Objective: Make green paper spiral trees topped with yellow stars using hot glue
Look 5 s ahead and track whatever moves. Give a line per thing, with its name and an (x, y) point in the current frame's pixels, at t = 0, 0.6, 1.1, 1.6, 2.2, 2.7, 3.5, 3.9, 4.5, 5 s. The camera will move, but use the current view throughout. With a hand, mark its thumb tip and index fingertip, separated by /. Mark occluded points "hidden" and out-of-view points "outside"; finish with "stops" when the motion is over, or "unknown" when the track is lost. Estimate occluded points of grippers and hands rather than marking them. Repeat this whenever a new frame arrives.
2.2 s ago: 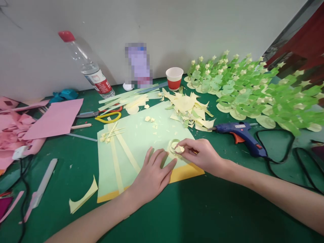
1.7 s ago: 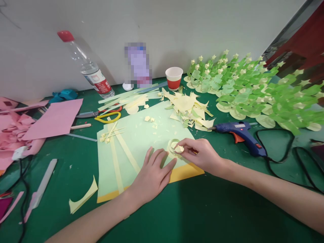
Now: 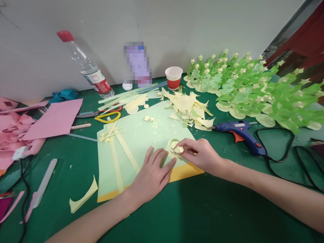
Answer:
left hand: (169, 169)/(176, 161) (169, 169)/(176, 161) (169, 169)/(176, 161) (169, 169)/(176, 161) (169, 169)/(177, 161) (169, 169)/(176, 161) (168, 169)/(176, 160) (169, 169)/(176, 161) (170, 171)/(177, 161) (160, 113)/(163, 114)

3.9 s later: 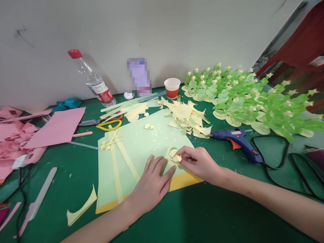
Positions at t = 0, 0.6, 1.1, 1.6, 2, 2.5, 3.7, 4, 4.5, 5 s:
straight yellow paper offcut: hidden hidden hidden hidden hidden (173, 109) (182, 121) (182, 121) (180, 114) (178, 119)
left hand: (169, 177)/(176, 169) (170, 179)/(177, 168) (160, 122)/(163, 122) (177, 109)/(176, 105) (169, 103)/(169, 100) (169, 102)/(168, 100) (175, 102)/(177, 103) (170, 111)/(170, 108) (176, 107)/(174, 106) (163, 114)/(161, 117)

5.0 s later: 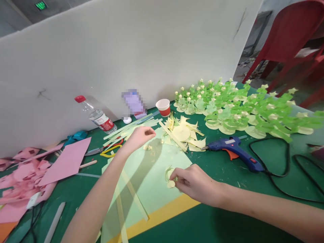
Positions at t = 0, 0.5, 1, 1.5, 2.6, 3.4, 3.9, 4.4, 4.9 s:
long yellow paper strip: (120, 211) (120, 211) (120, 211) (120, 211) (120, 211) (120, 211) (123, 217) (124, 218) (47, 116)
long yellow paper strip: (133, 192) (133, 192) (133, 192) (133, 192) (133, 192) (123, 202) (129, 211) (127, 217) (47, 118)
yellow paper star on a stick: (172, 183) (173, 180) (173, 177) (175, 178) (174, 181) (175, 179) stops
left hand: (156, 135)/(156, 138) (159, 193)/(167, 188) (144, 162)/(150, 155) (146, 138)/(149, 136) (151, 161)/(158, 159) (128, 213)/(124, 222) (125, 234)/(139, 226) (132, 233)/outside (45, 96)/(52, 95)

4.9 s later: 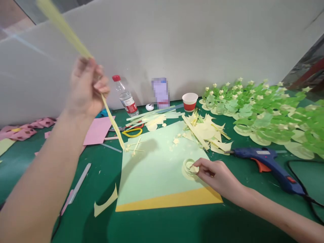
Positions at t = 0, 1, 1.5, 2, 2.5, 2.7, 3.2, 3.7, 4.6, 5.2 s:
long yellow paper strip: (97, 84) (167, 110) (153, 115) stops
long yellow paper strip: (98, 86) (168, 112) (157, 116) stops
curved yellow paper offcut: (107, 204) (107, 204) (107, 204) (107, 204) (107, 204) (107, 204) (107, 204) (107, 204) (122, 189) (183, 132)
left hand: (102, 66)/(108, 66) (165, 113)/(167, 114) (180, 190)/(186, 186) (189, 197)/(192, 184) (189, 197)/(191, 183) (189, 197)/(192, 184) (189, 197)/(192, 183) (189, 196)/(191, 183) (126, 191)/(121, 196) (179, 128)/(176, 138)
right hand: (197, 170)/(194, 173) (198, 170)/(191, 172) (197, 170)/(195, 173) (198, 170)/(195, 172) (197, 174)/(190, 171) (194, 175)/(189, 169) (197, 173)/(193, 172) (197, 173)/(196, 174) stops

